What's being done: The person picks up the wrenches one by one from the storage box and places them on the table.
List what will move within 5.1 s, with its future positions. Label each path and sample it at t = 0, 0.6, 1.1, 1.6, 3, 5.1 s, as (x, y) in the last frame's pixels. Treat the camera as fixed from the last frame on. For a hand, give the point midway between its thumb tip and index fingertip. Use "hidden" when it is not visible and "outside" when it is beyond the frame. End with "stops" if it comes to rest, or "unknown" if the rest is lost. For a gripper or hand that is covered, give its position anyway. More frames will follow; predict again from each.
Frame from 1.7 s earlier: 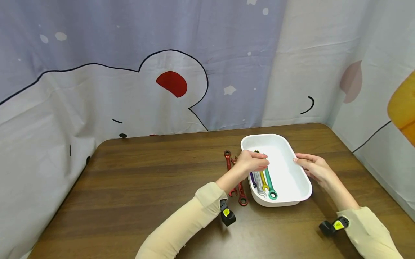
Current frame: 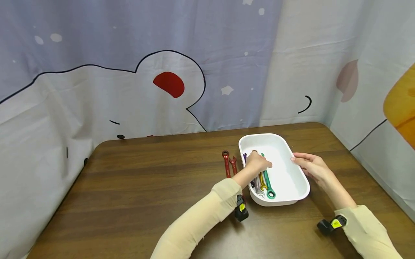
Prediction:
green wrench: (267, 176) (267, 176) (267, 176) (268, 176) hidden (276, 176)

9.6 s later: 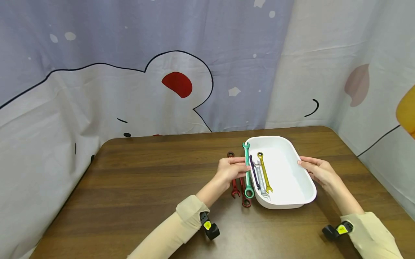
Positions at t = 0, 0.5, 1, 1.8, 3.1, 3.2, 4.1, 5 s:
green wrench: (248, 170) (238, 171) (233, 172) (227, 176) (226, 179) stops
left hand: (246, 163) (236, 164) (231, 165) (225, 169) (224, 172) stops

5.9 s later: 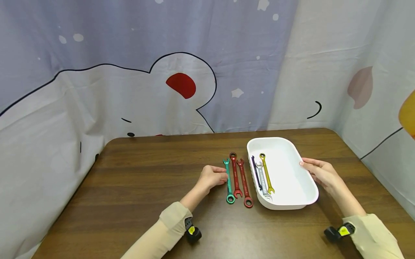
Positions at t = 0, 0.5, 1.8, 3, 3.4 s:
left hand: (225, 173) (233, 173) (252, 172) (267, 169) (271, 167)

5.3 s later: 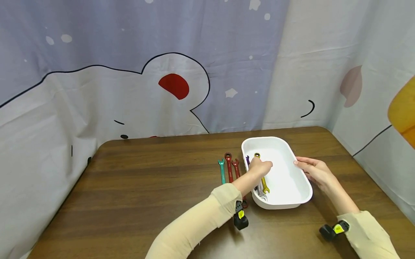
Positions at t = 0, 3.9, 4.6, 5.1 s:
gold wrench: (262, 175) (269, 173) (272, 172) (277, 174)
left hand: (262, 164) (267, 171) (268, 171) (273, 174)

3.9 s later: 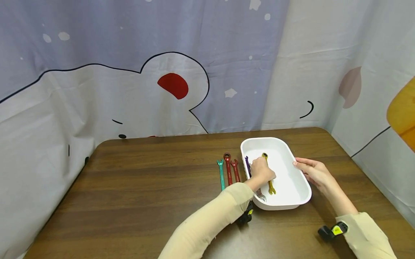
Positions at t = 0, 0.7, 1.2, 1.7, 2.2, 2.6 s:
gold wrench: (268, 173) (271, 173) (276, 175) (277, 171) stops
left hand: (266, 172) (267, 171) (272, 175) (273, 171) (275, 168) (275, 167)

